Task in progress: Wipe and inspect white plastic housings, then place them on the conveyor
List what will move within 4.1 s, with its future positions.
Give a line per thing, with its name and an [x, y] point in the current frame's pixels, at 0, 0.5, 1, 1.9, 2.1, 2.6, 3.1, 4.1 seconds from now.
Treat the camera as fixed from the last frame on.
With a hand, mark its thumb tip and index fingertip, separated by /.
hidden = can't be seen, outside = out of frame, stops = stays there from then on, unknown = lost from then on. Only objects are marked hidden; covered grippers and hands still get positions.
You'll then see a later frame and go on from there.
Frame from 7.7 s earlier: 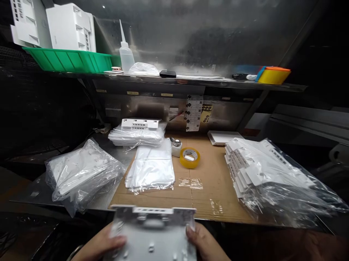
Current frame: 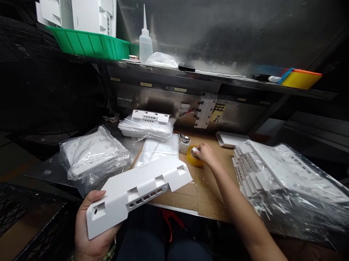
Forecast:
white plastic housing: hidden hidden [143, 192] [151, 177] [153, 177] [159, 185] [165, 192] [183, 189]
small white wiping cloth: [195, 151] [197, 177] [209, 175] [143, 211] [141, 223] [222, 190] [210, 180] [236, 191]
right hand: [194, 151]/[197, 150] [196, 181]/[197, 173] [204, 175]/[207, 171] [148, 214]/[144, 208] [153, 219]/[150, 216] [225, 185]/[221, 186] [212, 179]/[207, 177] [239, 186]/[231, 185]

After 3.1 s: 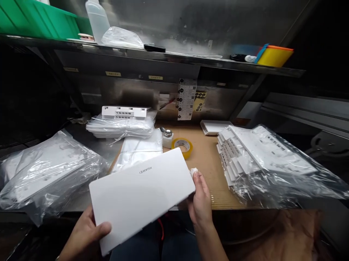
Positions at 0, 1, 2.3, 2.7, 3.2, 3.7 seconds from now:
white plastic housing: [143, 197] [162, 191] [142, 180] [127, 185] [125, 191] [137, 206]
small white wiping cloth: [194, 173] [215, 183] [114, 235] [187, 178] [179, 184] [174, 158]
right hand: [194, 172]/[191, 171] [218, 178]/[211, 177] [128, 232]/[118, 230] [189, 181]/[187, 179] [182, 185]/[179, 182] [180, 160]/[177, 156]

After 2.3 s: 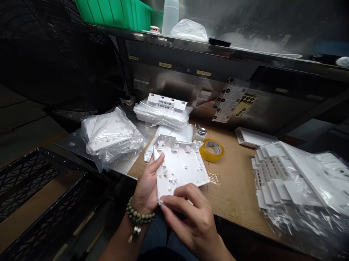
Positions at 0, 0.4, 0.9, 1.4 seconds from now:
white plastic housing: [180, 167] [163, 166] [164, 170] [168, 187]
small white wiping cloth: [161, 202] [224, 180] [213, 183] [219, 156]
left hand: [166, 154]/[168, 145] [135, 152]/[149, 147] [134, 154]/[153, 144] [138, 171]/[155, 166]
right hand: [170, 205]/[166, 200] [226, 184]/[226, 181] [216, 185]/[214, 181] [225, 160]/[223, 155]

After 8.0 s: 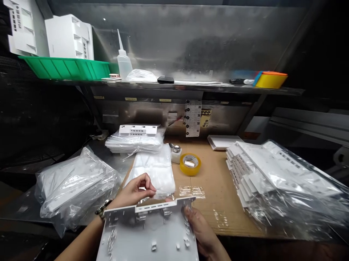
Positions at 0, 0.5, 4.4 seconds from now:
white plastic housing: [148, 233] [147, 227] [118, 163]
clear plastic bag: [153, 175] [152, 170] [129, 175]
left hand: [154, 188]/[145, 185] [160, 191]/[152, 189] [118, 194]/[106, 179]
right hand: [184, 204]/[170, 202] [176, 195]/[165, 198] [133, 170]/[145, 157]

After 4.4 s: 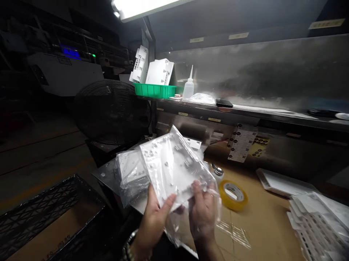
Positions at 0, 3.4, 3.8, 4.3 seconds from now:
white plastic housing: hidden [200, 222] [205, 208] [195, 217]
right hand: [189, 179]/[194, 170] [276, 250]/[258, 251] [267, 248]/[251, 236] [271, 260]/[254, 236]

